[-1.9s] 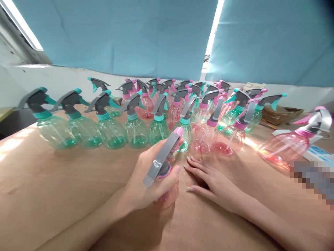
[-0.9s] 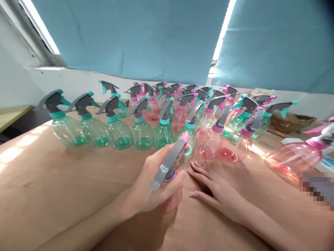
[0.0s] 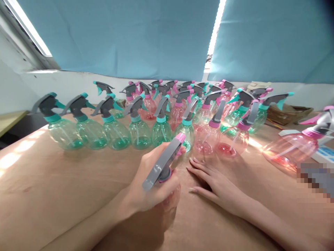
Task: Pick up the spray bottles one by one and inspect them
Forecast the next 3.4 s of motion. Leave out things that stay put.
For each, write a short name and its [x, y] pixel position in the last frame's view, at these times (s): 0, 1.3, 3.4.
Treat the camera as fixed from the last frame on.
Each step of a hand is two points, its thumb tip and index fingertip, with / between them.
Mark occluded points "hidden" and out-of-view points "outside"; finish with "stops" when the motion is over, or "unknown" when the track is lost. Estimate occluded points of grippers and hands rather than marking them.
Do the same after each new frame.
right hand: [192, 190]/[187, 168] [192, 189]/[187, 167] [187, 213]/[181, 170]

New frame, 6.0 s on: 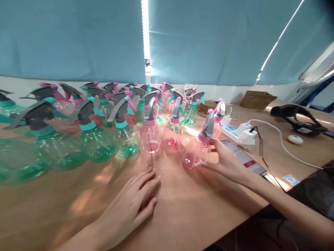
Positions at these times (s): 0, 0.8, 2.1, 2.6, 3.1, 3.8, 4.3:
pink spray bottle with grey trigger: [199, 145] [195, 128] stops
pink spray bottle with grey trigger: [218, 120] [218, 120] [212, 122] [210, 156] [154, 180] [98, 198] [84, 205]
left hand: [152, 197]/[161, 180] [172, 181]/[176, 165] [184, 185]/[187, 170] [175, 172]/[178, 163] [164, 175]/[164, 144] [113, 177]/[112, 161] [95, 184]/[100, 170]
right hand: [197, 162]/[201, 140] [194, 139]/[197, 121] [211, 112]/[212, 117] [206, 142]/[210, 142] [154, 176]/[150, 170] outside/[67, 206] [145, 206]/[141, 170]

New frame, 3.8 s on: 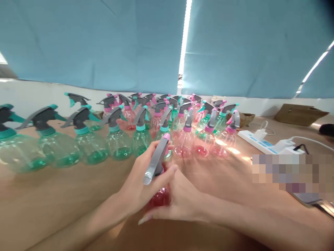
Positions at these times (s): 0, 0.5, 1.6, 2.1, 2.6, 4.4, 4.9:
left hand: [174, 165]/[171, 153] [160, 168]/[166, 158] unknown
right hand: [141, 228]/[139, 181] [181, 201]/[175, 169] [183, 196]/[176, 169] [183, 194]/[176, 169] [185, 193]/[179, 170] stops

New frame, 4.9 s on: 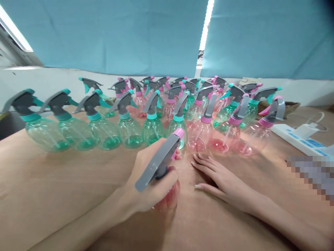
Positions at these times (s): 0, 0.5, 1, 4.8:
left hand: [171, 169]/[175, 163] [172, 169]/[178, 156] [174, 166]/[180, 148] [179, 173]/[194, 137]

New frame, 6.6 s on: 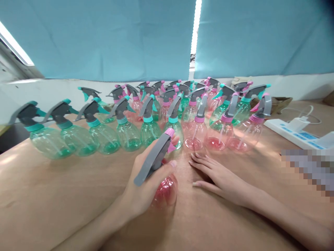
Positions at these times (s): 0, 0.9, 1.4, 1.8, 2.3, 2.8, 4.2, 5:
pink spray bottle with grey trigger: [161, 174] [161, 175] [162, 177] [163, 179] [177, 185] [238, 189] [283, 126] [276, 137]
right hand: [194, 185]/[189, 162] [195, 185]/[190, 161] [194, 185]/[189, 162] [193, 186]/[188, 162] [191, 233]/[179, 175] [225, 221]/[223, 184] [276, 137]/[274, 122] [208, 172]/[201, 154]

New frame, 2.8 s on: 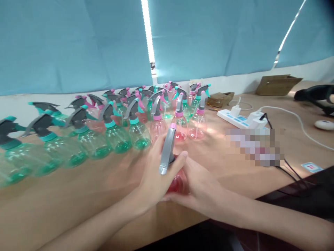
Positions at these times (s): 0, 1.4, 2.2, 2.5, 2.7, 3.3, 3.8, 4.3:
pink spray bottle with grey trigger: [173, 167] [219, 116] [210, 125] stops
green spray bottle with grey trigger: outside outside outside outside outside outside outside [106, 188]
left hand: [185, 150]/[179, 138] [182, 159]/[183, 158] [135, 165]/[139, 165] [51, 197]/[60, 194] outside/[3, 207] outside outside unknown
right hand: [166, 194]/[167, 168] [216, 125]/[216, 114] [163, 162]/[159, 149] [79, 200]/[73, 187] [42, 214]/[35, 200] [33, 218]/[25, 211] [49, 224]/[53, 200] [103, 224]/[105, 176]

